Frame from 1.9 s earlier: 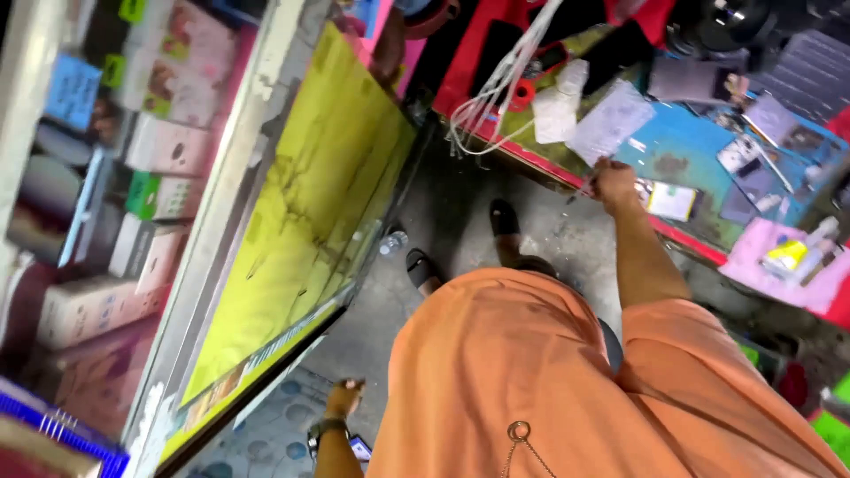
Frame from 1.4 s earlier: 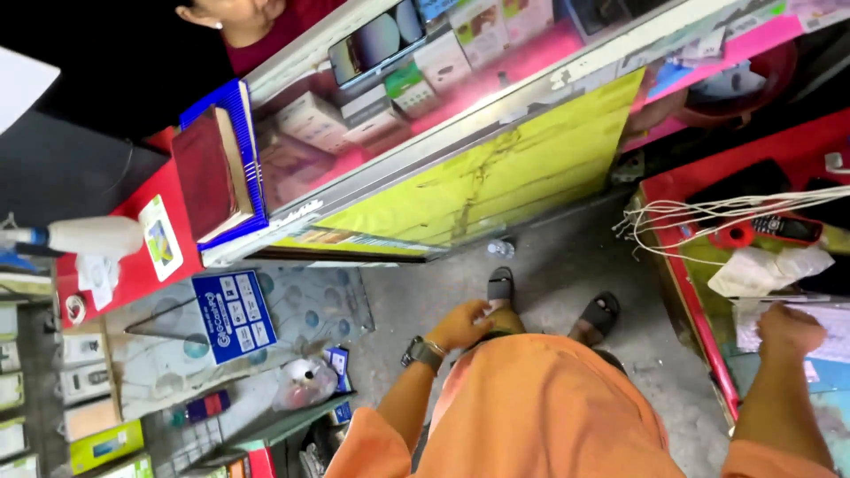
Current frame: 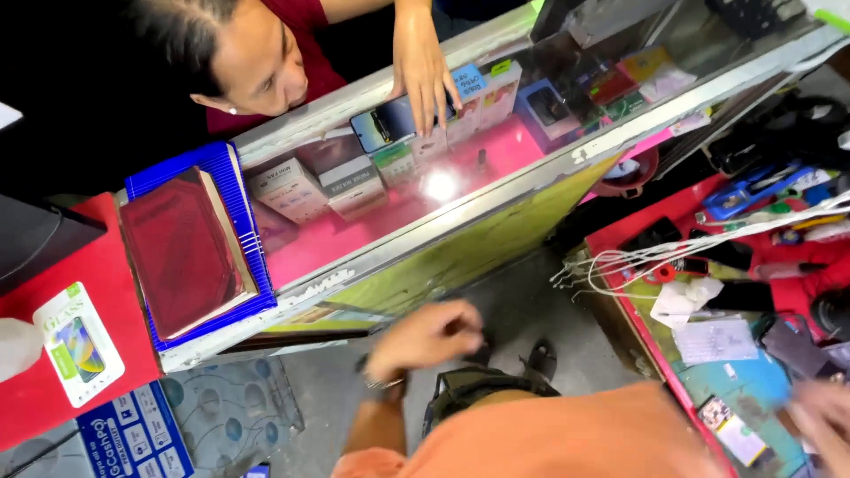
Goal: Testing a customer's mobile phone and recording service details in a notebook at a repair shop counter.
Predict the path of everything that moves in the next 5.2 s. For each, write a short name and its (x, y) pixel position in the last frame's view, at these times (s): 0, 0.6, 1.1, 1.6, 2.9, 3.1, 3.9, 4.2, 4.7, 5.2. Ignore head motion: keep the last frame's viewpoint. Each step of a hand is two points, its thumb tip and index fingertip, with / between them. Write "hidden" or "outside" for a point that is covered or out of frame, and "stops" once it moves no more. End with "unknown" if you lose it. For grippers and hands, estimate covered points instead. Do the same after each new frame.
dark red notebook: (186, 252) (186, 252) (186, 252) (186, 252) (186, 252) (186, 252) (186, 252) (186, 252) (186, 252) (156, 198)
crumpled pale wrapper: (626, 126) (626, 126) (626, 126) (626, 126) (676, 134) (674, 151) hidden hidden hidden hidden
left hand: (476, 346)/(473, 340) (426, 358)/(416, 351) (489, 372)/(479, 372) (557, 378)/(555, 388) (649, 152)/(645, 148) (656, 157)/(647, 158) (663, 185)/(672, 173) (626, 229)/(632, 218) (426, 253)/(425, 264) (183, 220)/(173, 234)
right hand: (760, 379)/(766, 369) outside outside (716, 458)/(699, 459) outside outside outside (642, 412)/(635, 416) (679, 272)/(683, 285) unknown

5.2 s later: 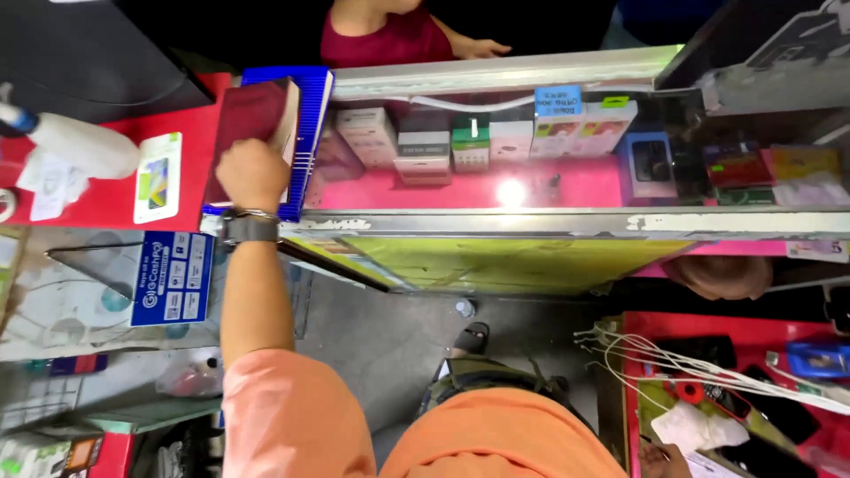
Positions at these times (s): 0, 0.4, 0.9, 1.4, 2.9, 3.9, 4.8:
dark red notebook: (256, 126) (320, 172) (456, 196) (461, 192) (473, 203) stops
clear ballpoint pen: hidden hidden (495, 309) (481, 276) (594, 205) (611, 191) (608, 193)
left hand: (269, 154)/(257, 161) (275, 150)/(244, 194) (428, 207)/(417, 198) (450, 199)/(447, 192) (494, 245)/(515, 219) stops

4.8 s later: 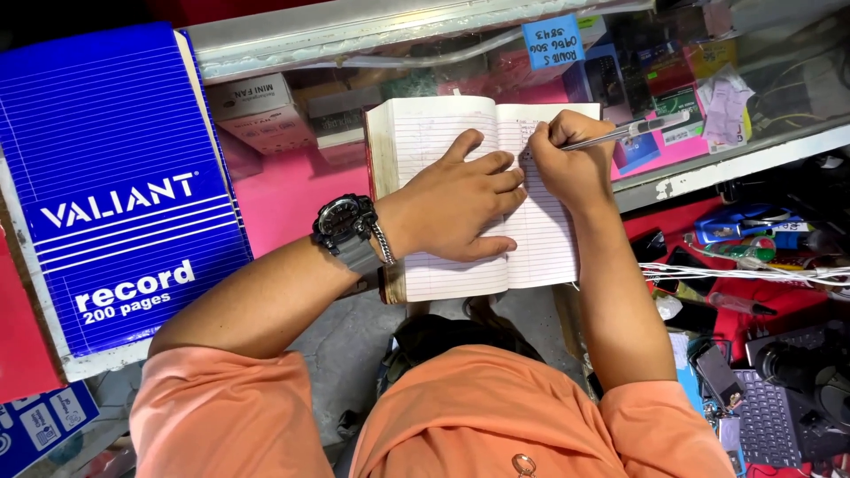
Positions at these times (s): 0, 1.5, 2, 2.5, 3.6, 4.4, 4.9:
dark red notebook: (491, 197) (495, 201) (487, 200) (490, 201) (494, 201) (504, 196) (486, 217)
clear ballpoint pen: (611, 135) (651, 125) (640, 146) (631, 137) (616, 135) hidden hidden
white paper receipt: (726, 106) (726, 106) (726, 106) (726, 106) (726, 106) (730, 127) (732, 137)
left hand: (517, 243)/(520, 196) (515, 242)/(522, 188) (513, 243)/(521, 188) (512, 244)/(519, 180) (506, 244)/(514, 173) (494, 246)/(499, 174) (488, 263)/(481, 193)
right hand: (544, 124)/(555, 155) (558, 109)/(581, 134) (559, 117)/(580, 140) (570, 102)/(577, 130) (583, 100)/(576, 122) (652, 177)/(663, 180) (682, 109)/(680, 109)

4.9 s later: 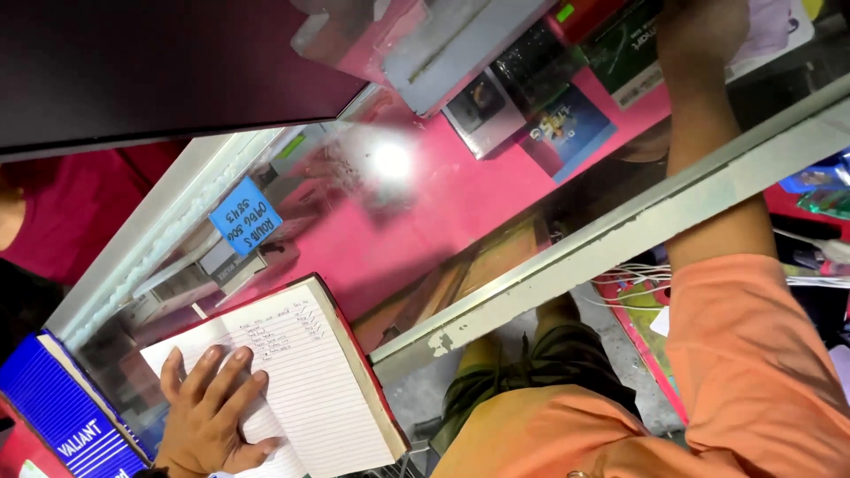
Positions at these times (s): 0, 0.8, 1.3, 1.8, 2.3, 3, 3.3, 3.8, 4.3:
dark red notebook: (279, 392) (276, 380) (257, 405) (265, 399) (271, 401) (257, 407) stops
clear ballpoint pen: hidden hidden (289, 358) (346, 356) (341, 316) (351, 306) (353, 301) (357, 298) (365, 294)
white paper receipt: (762, 27) (501, 142) (207, 271) (222, 253) stops
left hand: (278, 448)/(262, 375) (278, 440)/(268, 364) (275, 443)/(264, 372) (281, 441)/(271, 367) (280, 443)/(280, 366) (273, 448)/(268, 368) stops

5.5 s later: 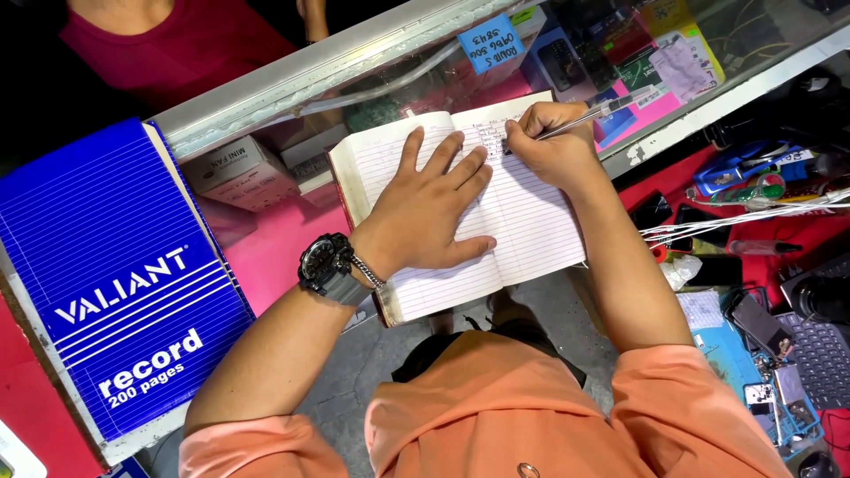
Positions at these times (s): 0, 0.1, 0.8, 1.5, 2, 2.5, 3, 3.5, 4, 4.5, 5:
clear ballpoint pen: (576, 121) (575, 121) (577, 118) (581, 111) (612, 113) (612, 113) (610, 112) (611, 117) (614, 110) (574, 126) (571, 118)
right hand: (505, 124)/(528, 147) (505, 125)/(528, 147) (511, 121)/(531, 143) (516, 118)/(545, 143) (553, 108)/(574, 131) (559, 107)/(578, 132) (560, 103)/(580, 129) (563, 106)/(581, 132) (569, 102)/(585, 127) (511, 110)/(533, 118) (505, 121)/(534, 142)

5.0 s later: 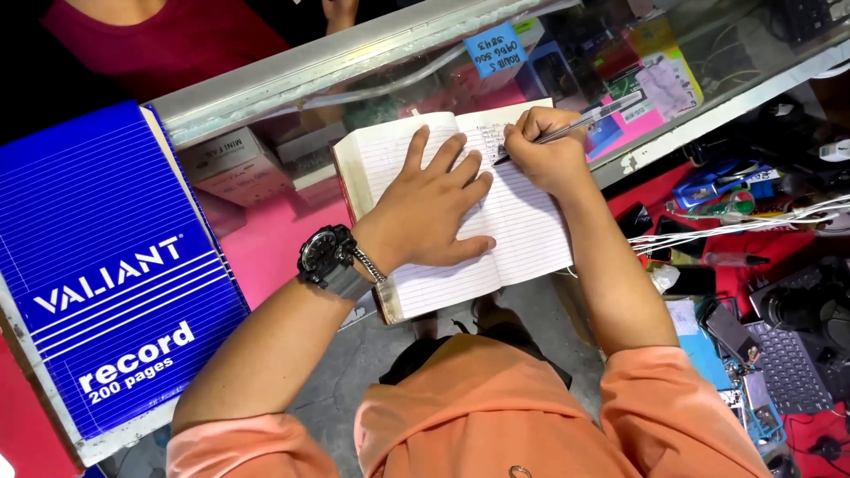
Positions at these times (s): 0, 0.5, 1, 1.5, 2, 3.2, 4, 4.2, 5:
clear ballpoint pen: (568, 127) (565, 127) (565, 124) (568, 124) (568, 123) (576, 125) (580, 123) (580, 123) (587, 123)
right hand: (505, 128)/(532, 149) (506, 126)/(531, 151) (508, 125)/(530, 149) (510, 127)/(531, 149) (512, 125)/(532, 148) (517, 128)/(538, 149) (525, 122)/(555, 146) (523, 122)/(552, 147) (531, 122)/(558, 147)

